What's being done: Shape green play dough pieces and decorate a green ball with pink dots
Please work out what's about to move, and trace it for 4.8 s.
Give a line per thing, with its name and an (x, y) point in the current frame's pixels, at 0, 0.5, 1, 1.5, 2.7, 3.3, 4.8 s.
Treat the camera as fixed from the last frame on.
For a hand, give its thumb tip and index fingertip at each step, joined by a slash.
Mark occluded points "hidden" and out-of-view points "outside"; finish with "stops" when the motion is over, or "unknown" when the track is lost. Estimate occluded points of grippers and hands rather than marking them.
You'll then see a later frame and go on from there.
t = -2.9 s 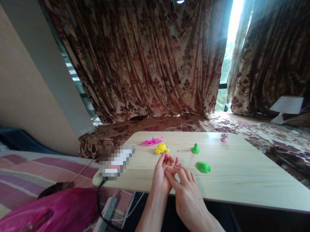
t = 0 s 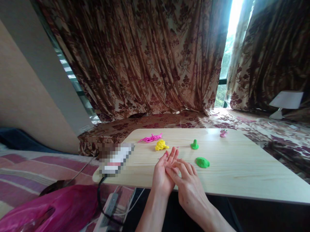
left hand: (167, 155)/(167, 154) (165, 154)/(165, 153) (162, 154)/(162, 153) (166, 157)/(165, 154) (180, 163)/(182, 166) (167, 154)/(168, 154) (163, 155)/(163, 156)
right hand: (181, 184)/(166, 170) (182, 185)/(166, 172) (176, 159)/(174, 160) (186, 149)/(181, 149) (182, 164)/(181, 167) (174, 177)/(166, 177) (178, 187)/(164, 173)

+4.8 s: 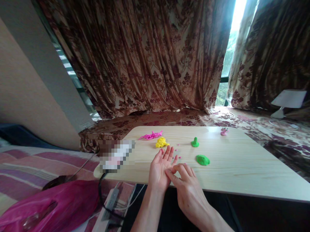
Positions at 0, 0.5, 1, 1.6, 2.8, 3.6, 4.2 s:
tiny pink dough ball: hidden hidden hidden hidden (166, 175) (173, 156) (170, 157)
tiny pink dough ball: hidden (175, 152) hidden hidden hidden (168, 155) (168, 155)
left hand: (163, 152)/(163, 152) (158, 152)/(159, 152) (172, 155)/(173, 156) (162, 151)/(171, 147) (154, 151)/(162, 144) (152, 149)/(157, 146) (155, 160)/(156, 157)
right hand: (179, 183)/(165, 170) (178, 155)/(175, 156) (179, 153)/(174, 152) (173, 175)/(169, 178) (176, 191)/(164, 174) (177, 157)/(174, 158) (212, 154)/(209, 150)

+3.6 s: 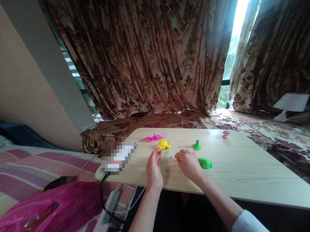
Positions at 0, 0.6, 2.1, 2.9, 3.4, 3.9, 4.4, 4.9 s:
round green play dough piece: (205, 164) (205, 164) (162, 184) (150, 183) (154, 161) (161, 161) stops
left hand: (154, 151)/(159, 148) (157, 162)/(158, 159) (163, 179)/(164, 179) (155, 180)/(156, 178) (155, 161)/(157, 158) (161, 161)/(163, 158) stops
right hand: (179, 159)/(176, 160) (214, 157)/(211, 153) (185, 158)/(182, 159) (173, 157)/(173, 159) (174, 158)/(172, 160) (176, 158)/(171, 160) (178, 156)/(175, 158) (178, 157)/(175, 160)

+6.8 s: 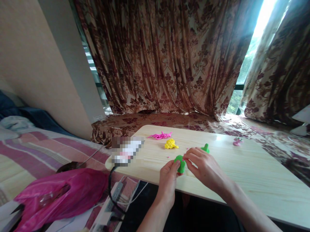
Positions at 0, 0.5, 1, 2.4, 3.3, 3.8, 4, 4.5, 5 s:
round green play dough piece: (180, 164) (180, 163) (181, 162) (185, 165) (190, 168) (183, 166) (184, 167) (184, 168) (168, 162)
tiny pink dough ball: (184, 159) (182, 160) (184, 160) (187, 160) (190, 163) hidden hidden hidden hidden
left hand: (180, 161)/(184, 163) (181, 161)/(184, 161) (181, 162)/(183, 161) (181, 163)/(182, 161) (180, 164)/(185, 162) (179, 163)/(182, 163) (179, 164)/(182, 162) (179, 164)/(181, 163) (164, 162)/(165, 159)
right hand: (187, 161)/(183, 162) (187, 163)/(181, 163) (187, 161)/(184, 163) (193, 163)/(184, 157) (194, 157)/(188, 151) (194, 170)/(183, 162) (195, 174)/(182, 163) (196, 169)/(182, 161) (194, 157)/(189, 156)

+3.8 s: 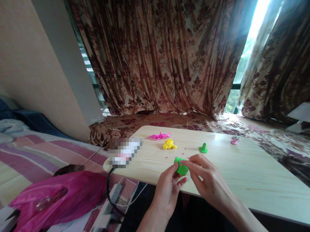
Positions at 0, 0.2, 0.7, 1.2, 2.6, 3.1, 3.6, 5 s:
round green play dough piece: (182, 166) (182, 167) (182, 168) (166, 162) (178, 167) (178, 167) (186, 171) (180, 170)
left hand: (177, 163)/(181, 163) (177, 164)/(180, 162) (177, 164)/(180, 163) (163, 162)/(163, 160) (174, 166)/(175, 161) (174, 167)/(175, 161) (176, 166)/(182, 164) (175, 166)/(178, 164)
right hand: (192, 169)/(181, 162) (193, 173)/(180, 163) (194, 169)/(180, 161) (193, 156)/(188, 156) (191, 170)/(177, 161) (191, 169)/(179, 157) (189, 161)/(184, 155) (185, 168)/(180, 167)

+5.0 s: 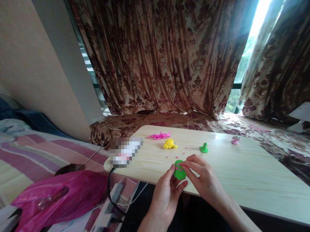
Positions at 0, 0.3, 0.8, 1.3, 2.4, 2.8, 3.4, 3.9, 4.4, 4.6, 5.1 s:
round green play dough piece: (180, 170) (182, 170) (176, 169) (173, 167) (182, 171) (182, 170) (172, 168) (173, 168) (178, 170) stops
tiny pink dough ball: (184, 153) (184, 153) (184, 153) (184, 153) (184, 153) (184, 153) (184, 153) (184, 154) (180, 163) (178, 164) (177, 166)
left hand: (175, 166)/(178, 164) (176, 167)/(178, 163) (172, 166)/(174, 164) (170, 167)/(171, 165) (177, 169)/(179, 166) (176, 168)/(179, 165) (168, 166)/(170, 165) (168, 167)/(170, 164) (173, 170)/(176, 169) (173, 171)/(176, 169) (173, 169)/(174, 168)
right hand: (186, 168)/(180, 167) (192, 171)/(180, 164) (197, 161)/(188, 155) (190, 160)/(190, 164) (190, 172)/(177, 164) (195, 172)/(180, 165) (194, 151)/(188, 150) (187, 152)/(186, 156) (184, 165)/(180, 166) (184, 165)/(179, 167) (189, 169)/(175, 166)

